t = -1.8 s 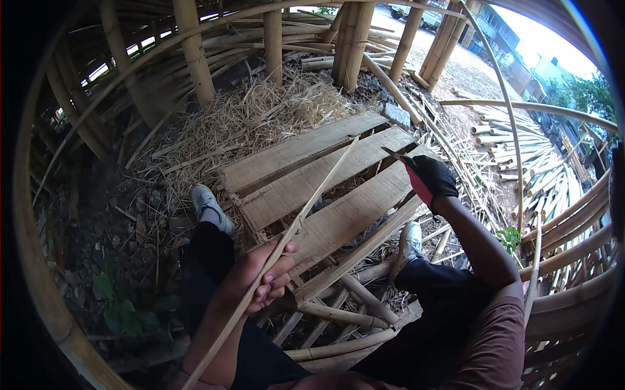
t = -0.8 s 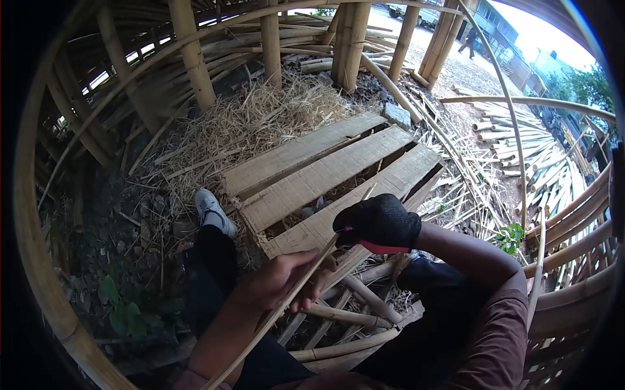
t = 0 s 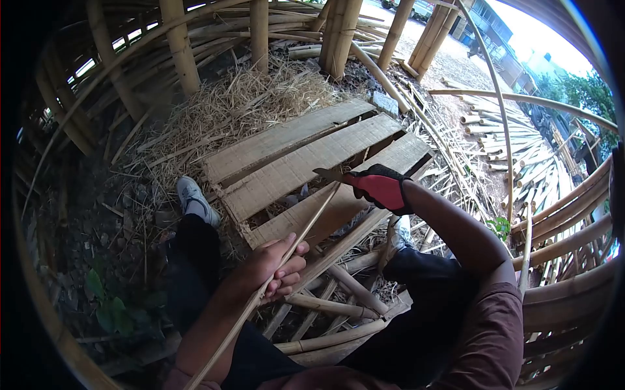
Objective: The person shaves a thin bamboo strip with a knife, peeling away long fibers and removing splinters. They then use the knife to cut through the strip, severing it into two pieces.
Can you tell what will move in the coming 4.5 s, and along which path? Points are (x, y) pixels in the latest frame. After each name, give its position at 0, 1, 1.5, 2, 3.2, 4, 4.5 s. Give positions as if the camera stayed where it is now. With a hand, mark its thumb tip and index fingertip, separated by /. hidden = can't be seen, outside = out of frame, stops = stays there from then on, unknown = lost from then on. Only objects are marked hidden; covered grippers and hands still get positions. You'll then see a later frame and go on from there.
knife with pink handle: (340, 177) (321, 184) (333, 175) (296, 214) (323, 204) (316, 214) (324, 190)
left hand: (293, 233)/(300, 253) (287, 237)/(295, 254) (289, 247)/(292, 250) (289, 251)/(291, 251) (293, 247)/(300, 272) (291, 248)/(300, 271) (289, 244)/(307, 260)
right hand: (352, 179)/(357, 195) (326, 183)/(343, 207) (331, 181)/(346, 202) (303, 207)/(327, 230) (325, 203)/(346, 232) (319, 212)/(336, 242) (328, 186)/(336, 218)

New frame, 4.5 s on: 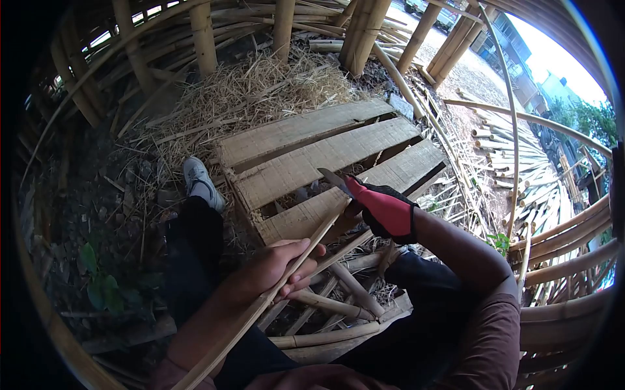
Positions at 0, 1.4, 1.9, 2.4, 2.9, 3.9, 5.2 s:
thin pointed bamboo strip: (280, 279) (293, 262) (292, 264) (293, 265) (298, 266) (295, 262) (291, 261)
knife with pink handle: (345, 186) (363, 175) (358, 174) (360, 172) (365, 176) (358, 175) (384, 154)
left hand: (306, 238)/(323, 256) (299, 236)/(313, 256) (301, 238)/(311, 259) (301, 237)/(312, 260) (307, 240)/(317, 263) (302, 236)/(314, 260) (299, 235)/(310, 258)
right hand: (350, 183)/(353, 216) (375, 173)/(381, 195) (373, 179)/(377, 194) (365, 176)/(374, 199) (380, 168)/(387, 192) (376, 168)/(377, 192) (374, 172)/(376, 192)

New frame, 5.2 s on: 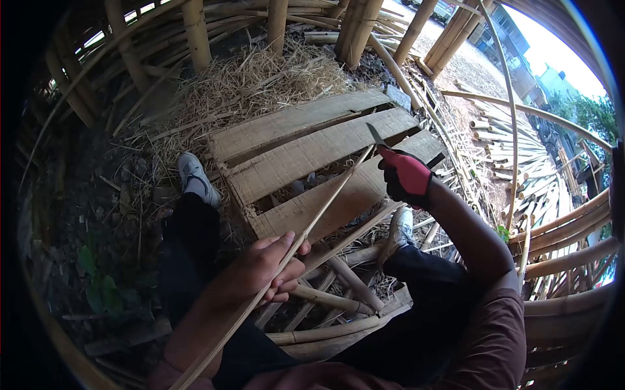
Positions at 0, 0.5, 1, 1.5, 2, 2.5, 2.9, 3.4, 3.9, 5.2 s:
knife with pink handle: (381, 145) (382, 144) (370, 152) (350, 175) (355, 175) (355, 172) (346, 180) (344, 183) (343, 183) (349, 175)
right hand: (372, 164)/(374, 185) (370, 163)/(377, 186) (361, 168)/(367, 193) (366, 165)/(372, 188) (375, 166)/(380, 188) (378, 157)/(382, 181) (359, 179)/(364, 201) (364, 180)/(366, 203) (362, 176)/(364, 200) (353, 186)/(356, 212)

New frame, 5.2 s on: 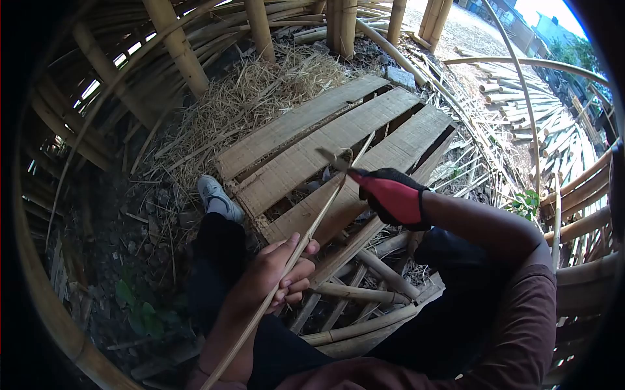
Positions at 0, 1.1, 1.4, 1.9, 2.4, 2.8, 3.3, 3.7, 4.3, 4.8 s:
thin pointed bamboo strip: (294, 257) (293, 258) (289, 259) (287, 260) (286, 262) (294, 270) (296, 273) (302, 272) (315, 268) (308, 269)
knife with pink handle: (347, 170) (347, 165) (338, 185) (332, 185) (328, 185) (346, 177) (370, 170) (386, 140) (345, 175) (391, 155)
left hand: (293, 233)/(309, 255) (293, 235)/(308, 255) (291, 236)/(306, 255) (290, 236)/(307, 256) (291, 237)/(307, 256) (309, 232)/(325, 250) (308, 235)/(340, 251) (309, 245)/(331, 252) (314, 250)/(345, 262) (311, 245)/(330, 265)
right hand: (352, 180)/(361, 205) (362, 172)/(365, 193) (352, 185)/(357, 206) (346, 181)/(359, 209) (341, 185)/(353, 218) (356, 182)/(360, 214) (381, 171)/(378, 199) (391, 156)/(379, 152) (355, 186)/(357, 175) (400, 152)/(401, 177)

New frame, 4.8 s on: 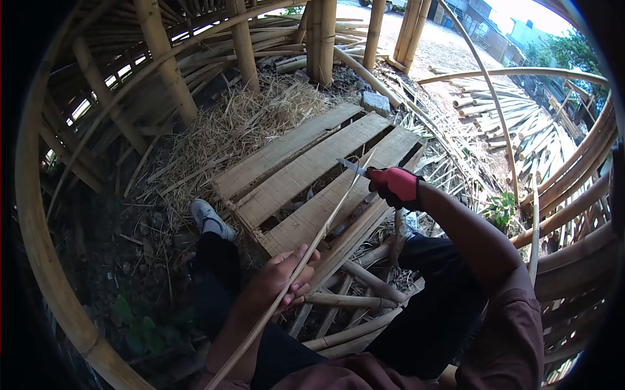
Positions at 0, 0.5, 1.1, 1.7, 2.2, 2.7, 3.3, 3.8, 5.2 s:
thin pointed bamboo strip: (300, 265) (301, 266) (298, 267) (297, 265) (296, 263) (287, 265) (289, 266) (292, 265) (313, 280)
knife with pink handle: (363, 173) (348, 190) (382, 151) (364, 163) (365, 158) (334, 201) (351, 163) (322, 183) (362, 230)
right hand: (371, 169)/(373, 190) (354, 178)/(363, 202) (382, 153)/(383, 175) (372, 158)/(375, 180) (373, 161)/(374, 181) (353, 181)/(356, 204) (348, 177)/(346, 185) (322, 194)/(324, 200) (373, 236)/(373, 237)

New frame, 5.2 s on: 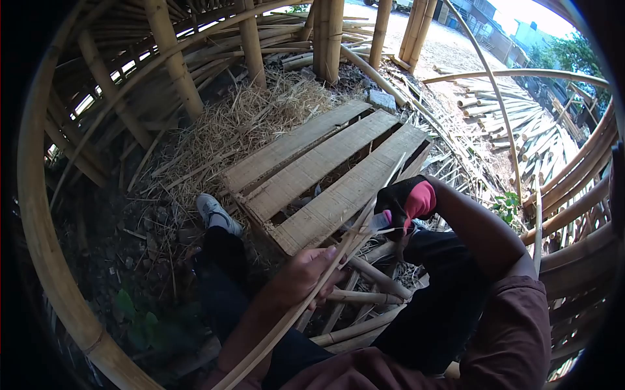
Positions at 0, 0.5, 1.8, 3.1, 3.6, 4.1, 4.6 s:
thin pointed bamboo strip: (327, 272) (298, 261) (294, 259) (299, 264) (300, 266) (296, 266) (287, 268)
knife with pink handle: (375, 222) (333, 183) (335, 201) (325, 224) (325, 228) (332, 214) (348, 186)
thin curled bamboo fiber: hidden hidden (296, 174) (306, 165) (304, 164) (293, 163) (274, 163)
left hand: (330, 243)/(339, 265) (319, 223)/(320, 199) (311, 195)/(318, 209) (292, 195)/(298, 215) (287, 201)/(295, 217) (287, 206)/(292, 216) (276, 196)/(284, 214)
right hand: (387, 228)/(385, 230) (333, 203)/(334, 206) (342, 201)/(344, 230) (339, 210)/(345, 240) (338, 214)/(339, 246) (330, 230)/(336, 261) (349, 196)/(339, 231)

